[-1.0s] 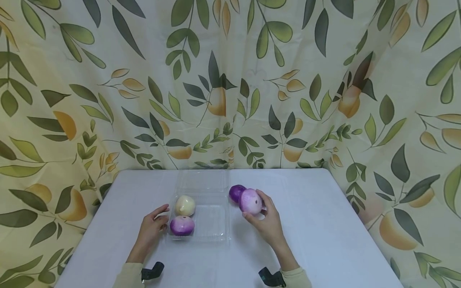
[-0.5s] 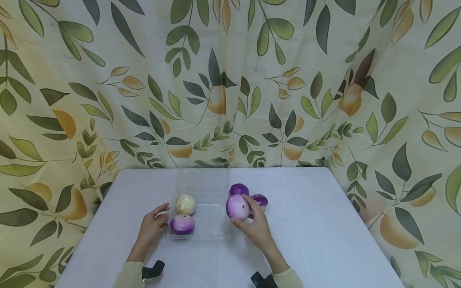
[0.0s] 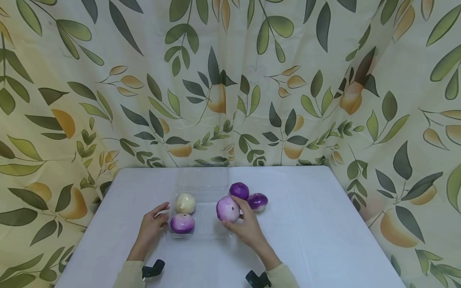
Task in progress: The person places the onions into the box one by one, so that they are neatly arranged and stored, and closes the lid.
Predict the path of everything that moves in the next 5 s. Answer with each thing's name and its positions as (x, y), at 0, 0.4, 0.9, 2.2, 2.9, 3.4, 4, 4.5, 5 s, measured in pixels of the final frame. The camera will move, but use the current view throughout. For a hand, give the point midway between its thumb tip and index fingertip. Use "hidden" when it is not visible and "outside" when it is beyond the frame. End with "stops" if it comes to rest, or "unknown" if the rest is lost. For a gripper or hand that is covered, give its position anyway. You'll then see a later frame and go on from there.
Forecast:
pale lilac peeled onion: (228, 210) (220, 211) (210, 212) (205, 220) (213, 223) stops
right hand: (235, 209) (227, 210) (218, 212) (213, 220) (215, 223) (217, 218) (222, 206) (233, 204) (249, 195)

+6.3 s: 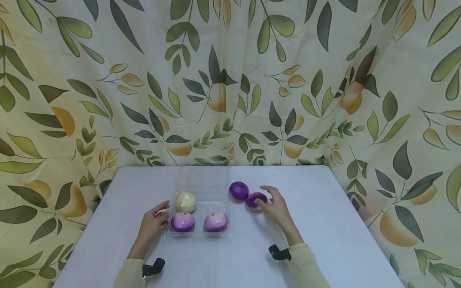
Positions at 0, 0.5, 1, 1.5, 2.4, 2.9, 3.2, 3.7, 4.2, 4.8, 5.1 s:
purple onion with a cream patch: (256, 201) (256, 201) (256, 202) (256, 202) (263, 197) (263, 194) (261, 193) (252, 193) (243, 194) (232, 199) (227, 201)
right hand: (266, 193) (264, 196) (264, 198) (264, 199) (270, 195) (269, 191) (267, 190) (259, 191) (248, 193) (237, 198) (233, 200)

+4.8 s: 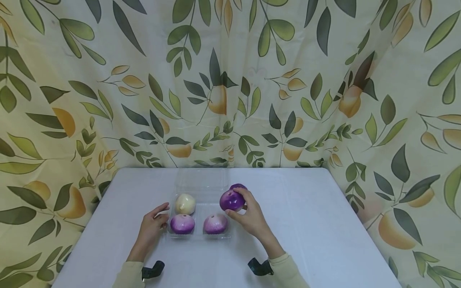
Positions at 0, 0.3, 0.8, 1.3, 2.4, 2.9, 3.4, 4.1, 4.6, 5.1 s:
purple onion with a cream patch: (232, 201) (227, 203) (221, 201) (216, 200) (214, 204) stops
right hand: (237, 200) (233, 202) (227, 199) (221, 198) (218, 202) (219, 202) (221, 202) (227, 196) (234, 190) (247, 184)

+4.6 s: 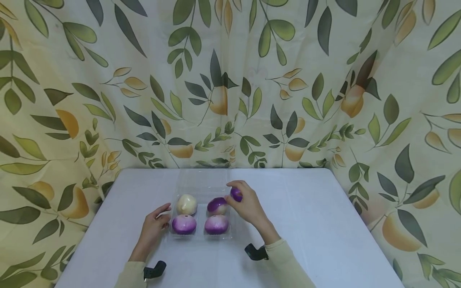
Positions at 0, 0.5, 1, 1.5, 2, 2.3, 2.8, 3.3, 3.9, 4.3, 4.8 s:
right hand: (234, 191) (248, 185) (254, 186) (252, 187) (249, 189) (249, 189) (247, 190) (249, 191) (253, 185) (251, 184) (248, 186)

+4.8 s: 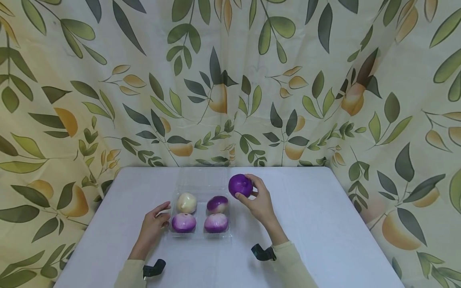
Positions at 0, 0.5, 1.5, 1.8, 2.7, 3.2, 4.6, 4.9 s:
round deep purple onion: (241, 186) (234, 191) (219, 199) (212, 200) (207, 206) (205, 208) (201, 211) (201, 211)
right hand: (248, 184) (242, 189) (226, 198) (219, 199) (213, 205) (210, 206) (204, 210) (206, 209)

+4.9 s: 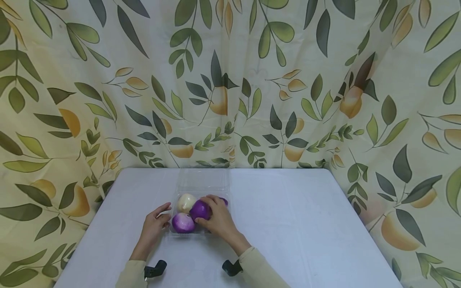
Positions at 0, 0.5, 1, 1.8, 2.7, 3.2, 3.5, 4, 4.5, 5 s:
clear plastic box's hinged lid: (203, 180) (203, 180) (203, 180) (203, 180) (203, 180) (203, 180) (204, 180) (204, 177) (206, 173) (205, 169)
right hand: (207, 209) (213, 202) (222, 193) (238, 182) stops

